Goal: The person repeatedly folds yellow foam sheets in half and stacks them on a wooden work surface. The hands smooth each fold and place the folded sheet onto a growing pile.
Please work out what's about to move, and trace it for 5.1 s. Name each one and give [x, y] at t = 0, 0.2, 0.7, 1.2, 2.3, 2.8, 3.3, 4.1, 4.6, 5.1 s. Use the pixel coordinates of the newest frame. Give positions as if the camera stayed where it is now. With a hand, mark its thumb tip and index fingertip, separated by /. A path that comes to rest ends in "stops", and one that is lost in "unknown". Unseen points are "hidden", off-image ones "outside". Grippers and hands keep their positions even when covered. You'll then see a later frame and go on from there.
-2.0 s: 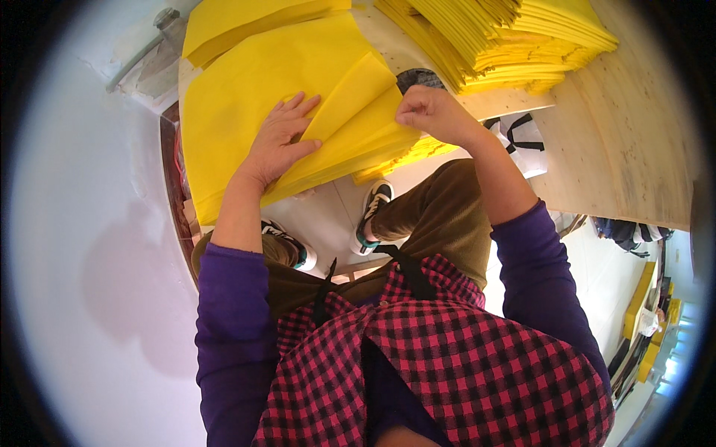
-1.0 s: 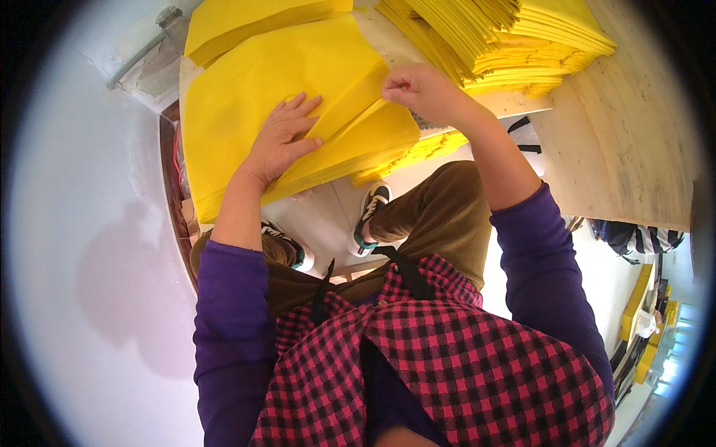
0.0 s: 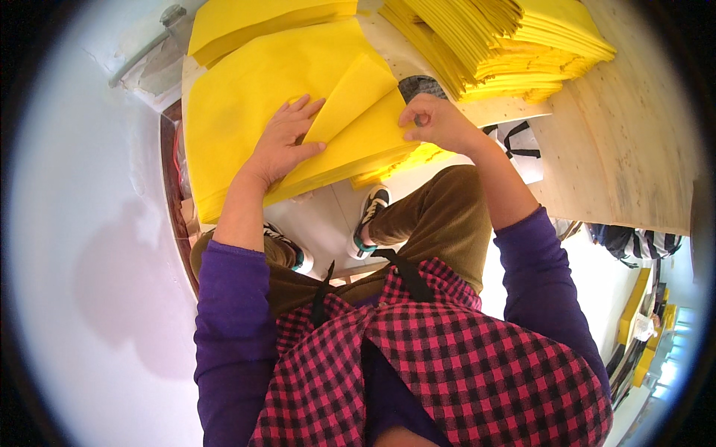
bunch of yellow foam sheets: [291, 102] [291, 101] [292, 102] [296, 98] [290, 98] [282, 104] [274, 101] [282, 96] stops
right hand: [407, 134]/[405, 123] [403, 134]/[404, 128] [403, 124]/[407, 121] [393, 101]/[395, 58] [396, 117]/[383, 102] [394, 117]/[388, 104] [397, 110]/[392, 100] [390, 83]/[388, 78] [393, 83]/[393, 86] [391, 85]/[396, 89]

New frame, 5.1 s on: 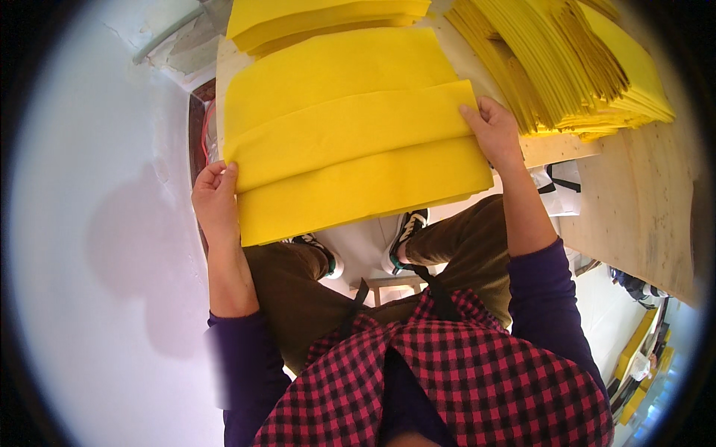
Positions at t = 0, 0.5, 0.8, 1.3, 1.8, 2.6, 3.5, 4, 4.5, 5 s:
left hand: [230, 162]/[231, 164] [231, 160]/[232, 163] [233, 160]/[232, 161] [232, 159]/[230, 160] [227, 160]/[230, 160] [322, 130]/[299, 102] [300, 135]/[272, 111] [301, 134]/[272, 110] [279, 135]/[255, 109] [263, 180]/[283, 166]
right hand: [461, 107]/[463, 112] [462, 103]/[462, 107] [478, 82]/[479, 74] [311, 138]/[323, 94] [407, 114]/[429, 81] [402, 117]/[425, 83] [422, 142]/[441, 103] [467, 133]/[444, 132] [462, 98]/[453, 97] [476, 102]/[466, 99]

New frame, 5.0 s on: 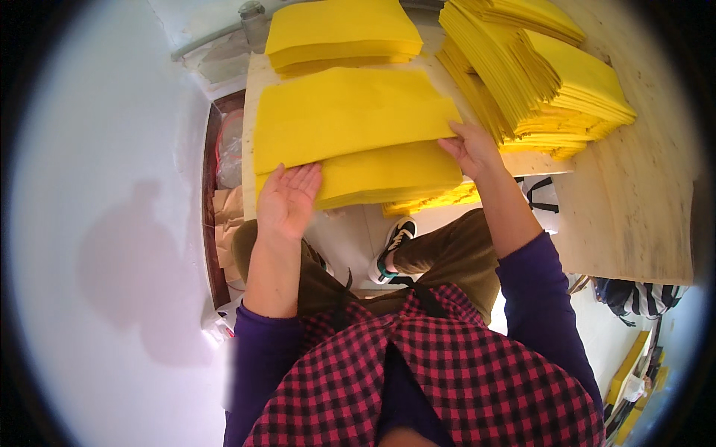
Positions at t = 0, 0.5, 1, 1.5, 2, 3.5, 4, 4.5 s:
bunch of yellow foam sheets: [355, 115] [363, 123] [361, 126] [355, 130] [352, 131] [358, 129] [355, 142] [361, 137]
left hand: [281, 163]/[297, 158] [255, 146]/[260, 141] [274, 122]/[275, 113] [255, 129]/[260, 128] [259, 123]/[261, 120] [254, 140]/[256, 135] [234, 114]/[240, 105] [354, 127]/[344, 109]
right hand: [452, 120]/[444, 119] [464, 129]/[453, 133] [446, 107]/[442, 111] [437, 107]/[440, 114] [429, 89]/[431, 92] [443, 115]/[444, 110] [441, 121]/[444, 119] [440, 121]/[443, 117]

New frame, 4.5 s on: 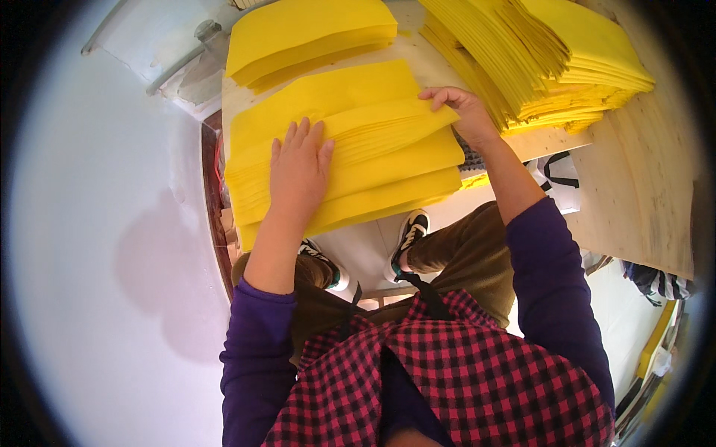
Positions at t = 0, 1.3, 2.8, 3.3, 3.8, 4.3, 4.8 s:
left hand: [329, 142]/[317, 121] [331, 132]/[322, 115] [310, 153]/[281, 134] [282, 160]/[252, 145] [321, 149]/[294, 127] [269, 177]/[241, 163] [314, 141]/[293, 115]

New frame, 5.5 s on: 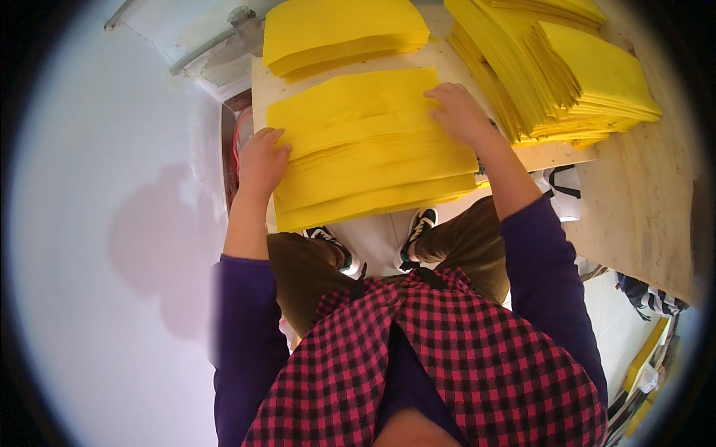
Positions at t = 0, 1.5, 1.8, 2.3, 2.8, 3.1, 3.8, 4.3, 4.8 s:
bunch of yellow foam sheets: [371, 151] [493, 78] hidden [597, 65] [597, 64] [593, 63] [603, 67] stops
left hand: [286, 147]/[279, 133] [228, 64]/[231, 57] unknown
right hand: [433, 112]/[430, 97] [622, 92]/[615, 65] unknown

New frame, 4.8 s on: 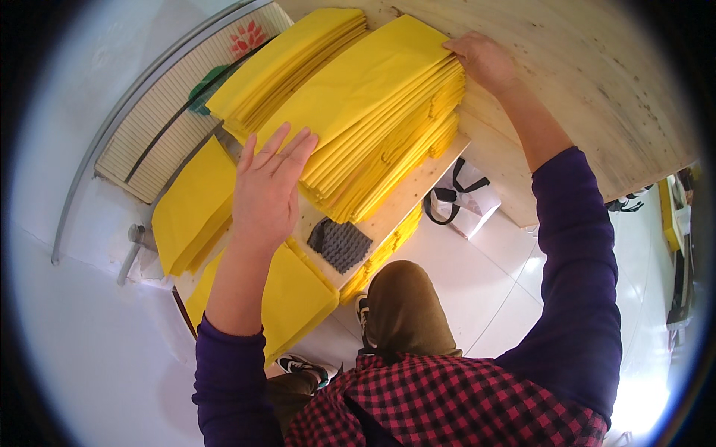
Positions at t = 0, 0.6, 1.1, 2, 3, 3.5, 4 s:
left hand: [292, 176]/[314, 137] [288, 196]/[301, 156] [231, 339]/[222, 321] [228, 380]/[218, 368] [228, 368]/[219, 354] [228, 359]/[220, 350] [206, 332]/[204, 327]
right hand: [460, 52]/[447, 43] [467, 48]/[453, 36] [367, 258]/[367, 250] [349, 239]/[353, 234] [319, 264]/[318, 255] [311, 284]/[298, 269] [282, 251]/[280, 241]

